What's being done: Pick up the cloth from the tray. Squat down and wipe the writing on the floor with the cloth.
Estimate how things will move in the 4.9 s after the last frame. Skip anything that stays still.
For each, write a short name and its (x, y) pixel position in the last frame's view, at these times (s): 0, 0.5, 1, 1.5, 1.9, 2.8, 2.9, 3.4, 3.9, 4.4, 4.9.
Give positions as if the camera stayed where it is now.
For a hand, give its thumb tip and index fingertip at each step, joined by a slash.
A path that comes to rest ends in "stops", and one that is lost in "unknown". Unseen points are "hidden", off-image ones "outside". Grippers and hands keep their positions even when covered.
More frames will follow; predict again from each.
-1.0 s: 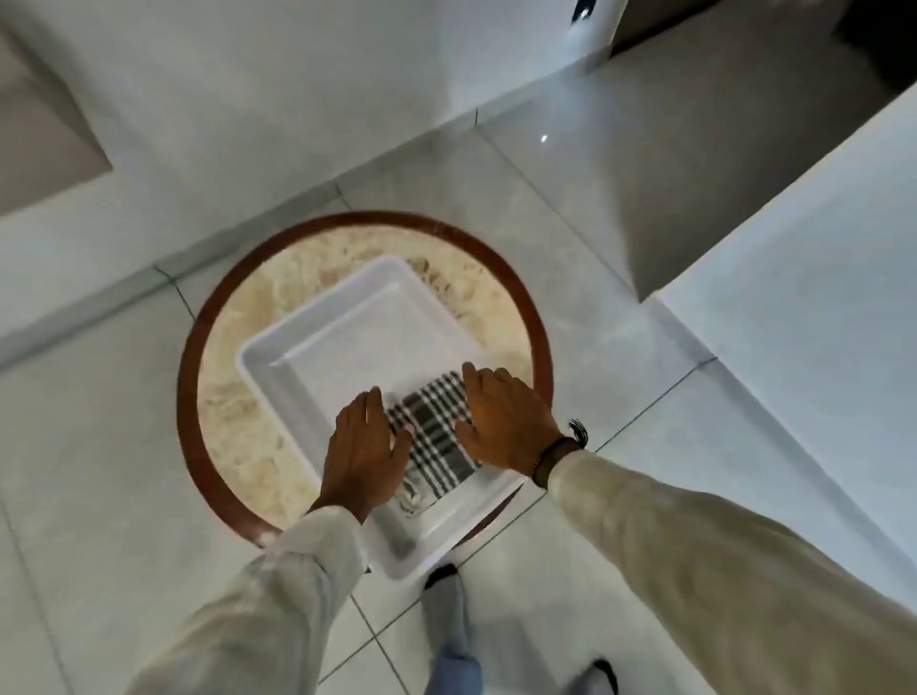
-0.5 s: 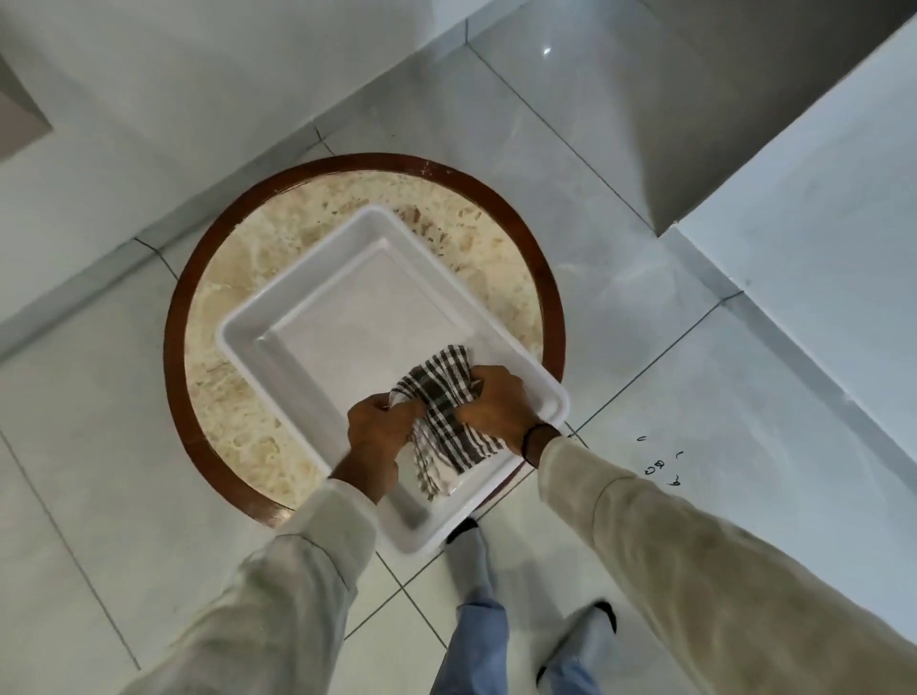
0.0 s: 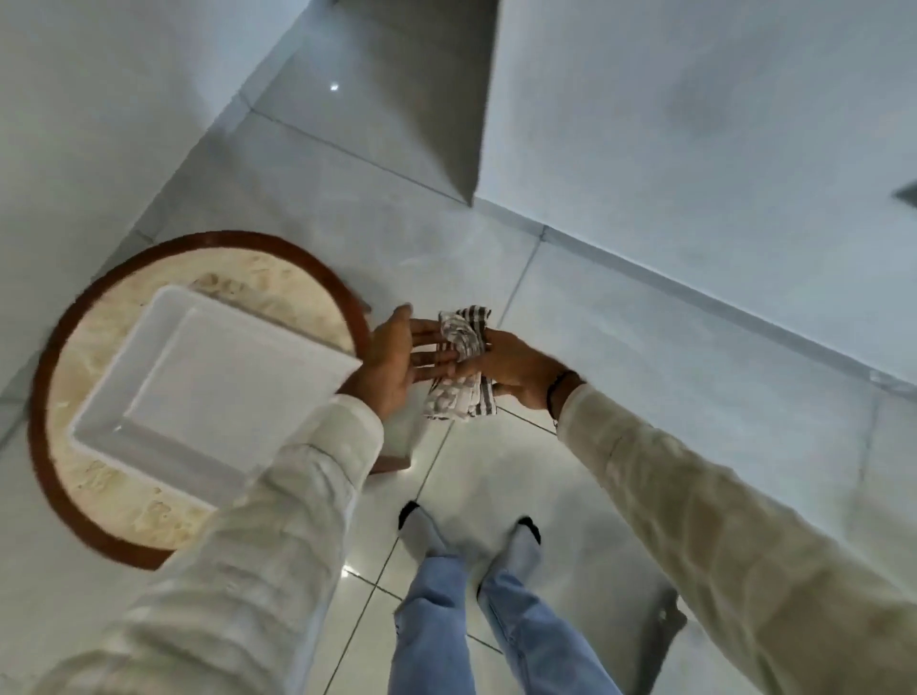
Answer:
black and white checkered cloth: (461, 364) (586, 421) (577, 407) (570, 414) (570, 407) (585, 382) (575, 377) (537, 382) (573, 392) (572, 404) (571, 402)
left hand: (411, 309)/(446, 331) (523, 399)/(521, 381) (500, 393)/(495, 372) stops
right hand: (456, 382)/(443, 356) (584, 403)/(584, 410) (562, 413)/(566, 399) (546, 424)/(559, 405) (551, 415)/(558, 397) (567, 382)/(577, 368) (554, 378)/(563, 365) (525, 397)/(522, 380) (558, 398)/(561, 382) (554, 408)/(562, 392) (552, 404)/(563, 388)

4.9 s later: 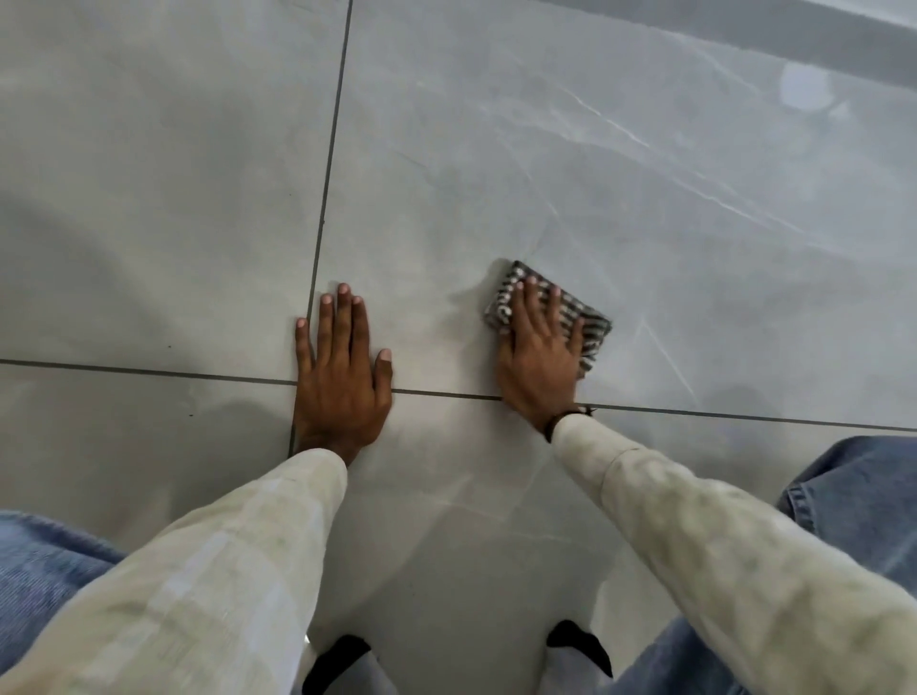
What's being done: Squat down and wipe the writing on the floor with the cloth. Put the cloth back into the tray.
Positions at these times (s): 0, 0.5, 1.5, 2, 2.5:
black and white checkered cloth: (549, 315) (578, 314) hidden hidden hidden
right hand: (509, 335)/(520, 289) (557, 344)/(558, 304) unknown

